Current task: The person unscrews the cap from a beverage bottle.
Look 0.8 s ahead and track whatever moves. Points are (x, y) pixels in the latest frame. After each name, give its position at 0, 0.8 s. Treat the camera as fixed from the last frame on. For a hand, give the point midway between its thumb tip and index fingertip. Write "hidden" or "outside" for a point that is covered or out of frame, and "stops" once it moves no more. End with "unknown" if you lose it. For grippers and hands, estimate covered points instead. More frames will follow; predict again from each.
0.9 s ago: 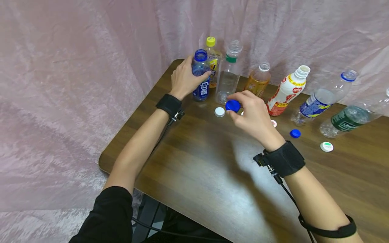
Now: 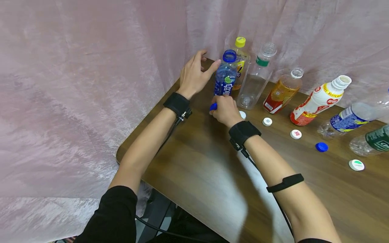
left hand: (211, 57) (230, 36)

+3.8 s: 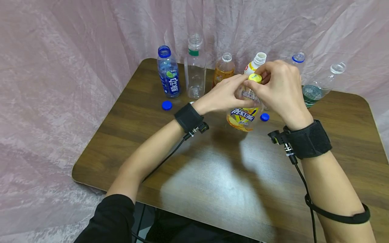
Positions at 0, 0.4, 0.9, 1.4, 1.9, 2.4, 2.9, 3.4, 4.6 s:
yellow bottle cap: (255, 79) (258, 79) (257, 81) (260, 84) stops
left hand: (255, 93) (256, 96) (254, 96) (253, 100) (252, 103) (249, 101) (250, 103) stops
right hand: (249, 80) (253, 80) (252, 80) (256, 82) (252, 86) (254, 87) (255, 88) (258, 90) (255, 88)

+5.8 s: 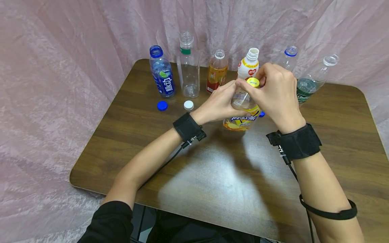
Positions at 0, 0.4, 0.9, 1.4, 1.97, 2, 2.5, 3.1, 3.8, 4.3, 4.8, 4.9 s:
left hand: (247, 100) (247, 100) (247, 101) (247, 102) (246, 101) (246, 101) (248, 101) (250, 103) (248, 102) (246, 102) (244, 101) (239, 101)

